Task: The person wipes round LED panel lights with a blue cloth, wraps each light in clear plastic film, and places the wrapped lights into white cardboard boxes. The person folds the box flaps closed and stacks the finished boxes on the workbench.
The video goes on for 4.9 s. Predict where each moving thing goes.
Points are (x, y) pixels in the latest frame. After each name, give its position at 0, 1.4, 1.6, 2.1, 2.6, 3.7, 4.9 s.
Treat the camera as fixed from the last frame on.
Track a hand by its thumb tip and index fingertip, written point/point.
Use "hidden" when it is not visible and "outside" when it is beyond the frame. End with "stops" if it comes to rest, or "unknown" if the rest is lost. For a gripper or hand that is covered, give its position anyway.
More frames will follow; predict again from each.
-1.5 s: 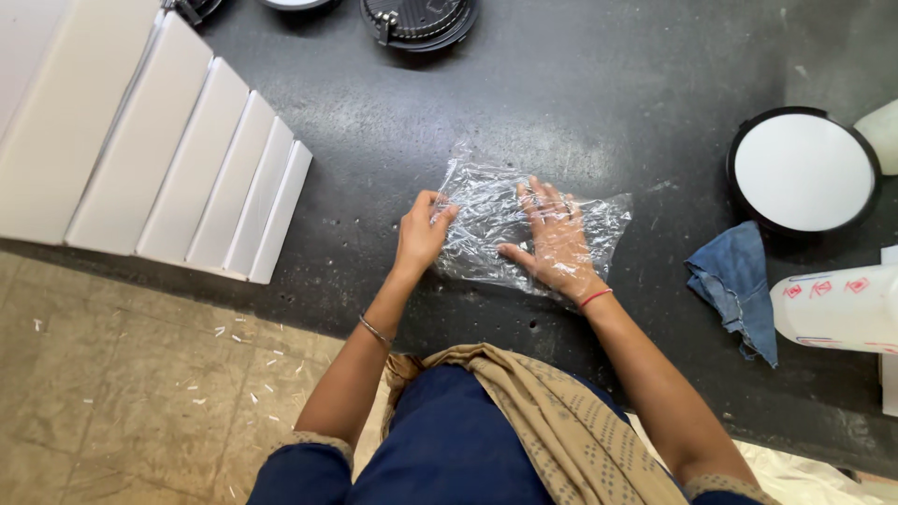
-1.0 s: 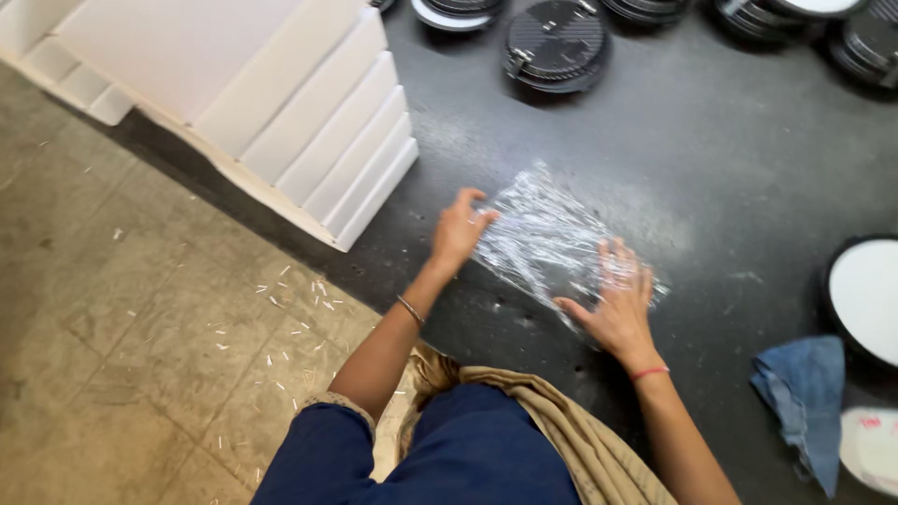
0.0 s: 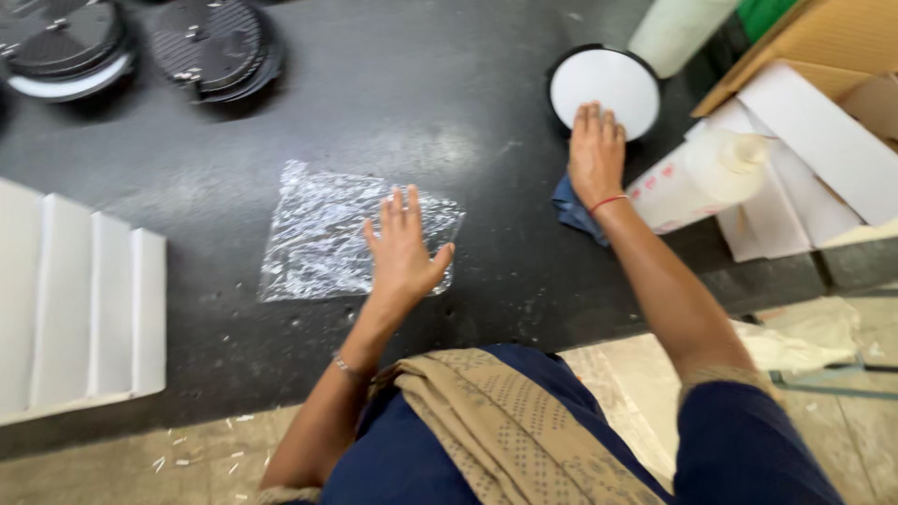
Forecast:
clear plastic bag: (351, 236) (400, 162) (377, 173) (339, 185) (345, 198) (409, 196) (468, 277)
round LED panel light: (605, 93) (476, 253) (461, 233) (408, 212) (348, 185) (409, 243) (455, 306)
left hand: (444, 241)/(404, 189) (394, 254)/(399, 228) (399, 273)/(395, 258) (398, 278)/(390, 263) (401, 298)/(391, 282) (359, 190)/(368, 197) (446, 225)/(446, 210)
right hand: (577, 133)/(583, 98) (508, 195)/(492, 194) (502, 176)/(497, 172) (449, 232)/(460, 207) (395, 184)/(400, 179) (495, 174)/(482, 172) (462, 251)/(446, 241)

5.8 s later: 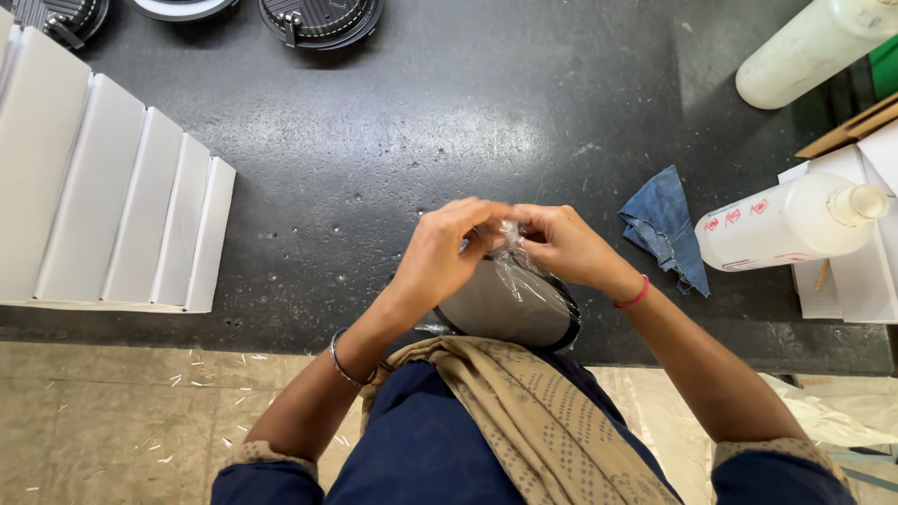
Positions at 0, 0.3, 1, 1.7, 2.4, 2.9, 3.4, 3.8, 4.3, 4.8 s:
clear plastic bag: (512, 278) (511, 282) (517, 301) (494, 296) (409, 247) (321, 229) (479, 214) (461, 226) stops
round LED panel light: (505, 297) (505, 298) (511, 309) (488, 305) (411, 255) (322, 228) (478, 208) (463, 223) stops
white cardboard box: (876, 151) (876, 151) (876, 151) outside outside (467, 222) (464, 221) (462, 220) (458, 221) (450, 227)
left hand: (500, 241)/(511, 214) (497, 243)/(512, 235) (487, 264)/(489, 244) (472, 288)/(471, 272) (388, 244)/(371, 225) (298, 282)/(256, 257) (432, 239)/(459, 222) (385, 184)/(355, 158) (394, 62)/(358, 59) (433, 100)/(395, 49)
right hand: (517, 242)/(499, 229) (510, 244)/(508, 241) (504, 259)/(492, 239) (896, 238)/outside (805, 366)/(865, 370) (434, 258)/(448, 243) (556, 249)/(552, 238) (593, 177)/(620, 145) (600, 69)/(627, 34) (572, 127)/(593, 78)

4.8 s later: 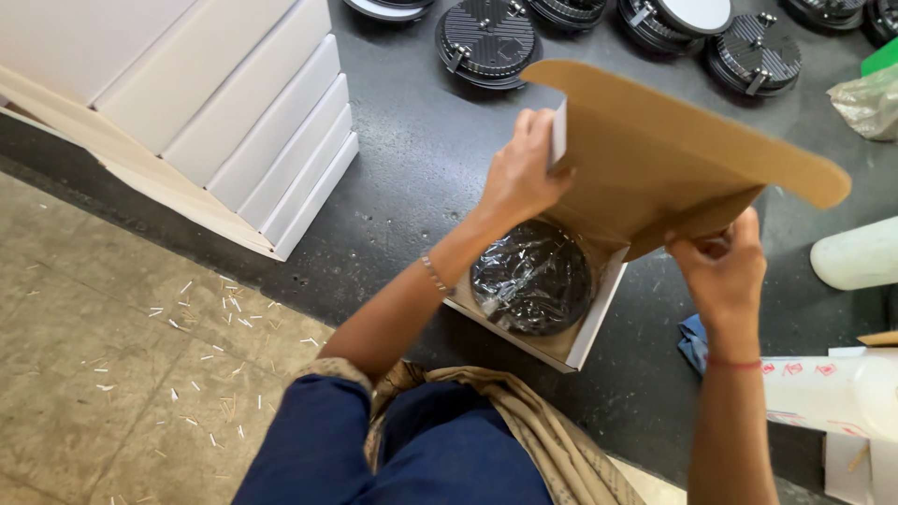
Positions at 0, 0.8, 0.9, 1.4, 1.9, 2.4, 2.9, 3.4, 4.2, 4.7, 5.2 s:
white cardboard box: (540, 274) (525, 273) (525, 265) (538, 248) (582, 248) (594, 186) (588, 190) (594, 185) (606, 180) (617, 171) (611, 149)
left hand: (567, 166)/(559, 116) (435, 289)/(475, 231) (439, 290)/(475, 231) (458, 293)/(481, 238) (493, 223)/(488, 155) (537, 134)/(519, 112) (535, 76)/(523, 73) (537, 77)/(523, 82) (544, 86)/(531, 83) (516, 134)/(522, 106) (509, 139)/(517, 119)
right hand: (676, 235)/(708, 203) (537, 381)/(574, 310) (533, 376)/(574, 307) (566, 346)/(595, 284) (665, 293)/(682, 238) (701, 209)/(717, 183) (724, 173)/(718, 179) (711, 181)/(709, 173) (708, 190)/(717, 167) (681, 216)/(712, 183) (671, 218)/(690, 200)

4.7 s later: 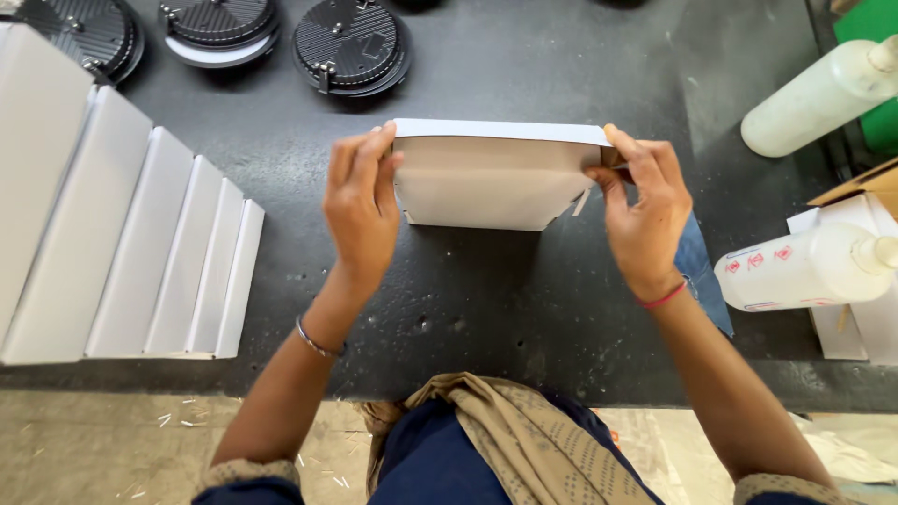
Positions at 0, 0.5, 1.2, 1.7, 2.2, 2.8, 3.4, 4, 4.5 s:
white cardboard box: (498, 174) (486, 151) (495, 171) (498, 165) (507, 164) (515, 167) (520, 161) stops
left hand: (400, 154)/(391, 127) (397, 159)/(395, 137) (415, 218)/(400, 207) (366, 232)/(358, 208) (417, 161)/(410, 161) (314, 315)/(279, 296) (432, 134)/(403, 114) (442, 137)/(413, 111) (455, 143)/(420, 108)
right hand: (596, 169)/(609, 129) (587, 174)/(597, 152) (588, 226)/(589, 238) (546, 204)/(582, 165) (544, 177)/(574, 107) (553, 171)/(577, 104) (559, 168)/(580, 104) stops

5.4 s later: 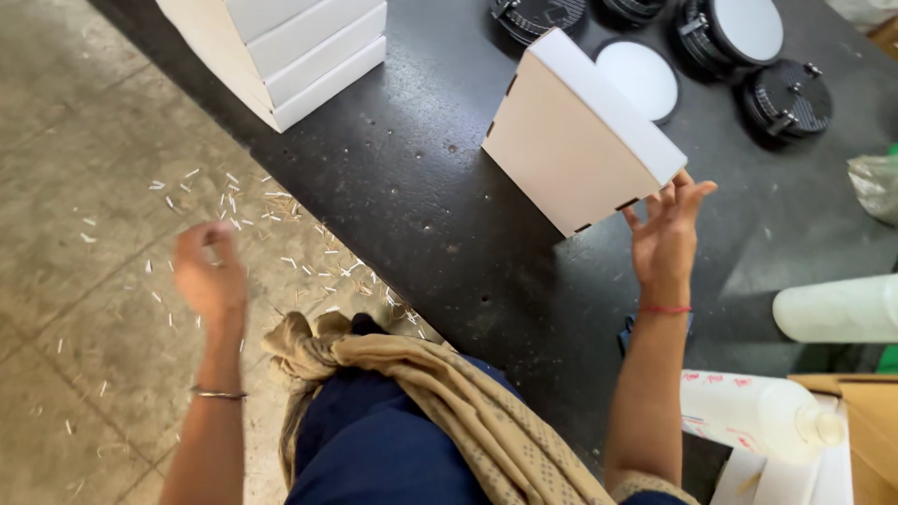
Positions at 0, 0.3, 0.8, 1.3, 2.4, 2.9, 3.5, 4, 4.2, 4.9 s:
white cardboard box: (578, 135) (504, 205) (494, 153) outside outside outside outside outside outside outside
stack of white boxes: (288, 53) (288, 53) (288, 53) (288, 53) (288, 53) outside outside outside outside outside
left hand: (231, 226)/(227, 225) (414, 187)/(419, 177) (389, 195)/(340, 100) outside (184, 4)/outside (19, 147)/(4, 130) (21, 164)/outside (51, 198)/(34, 194) (59, 209)/(40, 204) (86, 189)/(71, 179)
right hand: (706, 193)/(669, 167) (628, 238)/(599, 229) (585, 200)/(594, 170) outside outside/(445, 11) (416, 79)/(416, 83) (357, 49)/(368, 63) outside outside outside

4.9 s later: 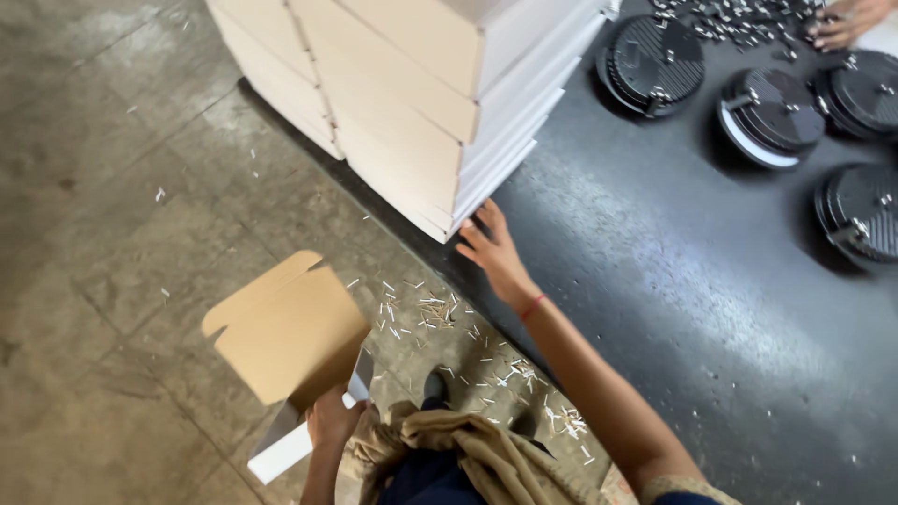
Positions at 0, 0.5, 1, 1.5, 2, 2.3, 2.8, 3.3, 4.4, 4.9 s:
white cardboard box: (309, 400) (245, 442) (525, 420) (565, 240) (540, 239) stops
round LED panel light: outside outside outside outside outside outside outside (896, 436) outside outside
left hand: (370, 401)/(349, 385) (343, 458)/(307, 450) outside (570, 321)/(571, 292) (872, 385)/(897, 338) outside outside (831, 424)/(825, 387) (843, 471)/(829, 432) (881, 491)/(857, 438)
right hand: (470, 216)/(485, 194) (497, 345)/(485, 329) outside outside outside outside outside outside outside outside

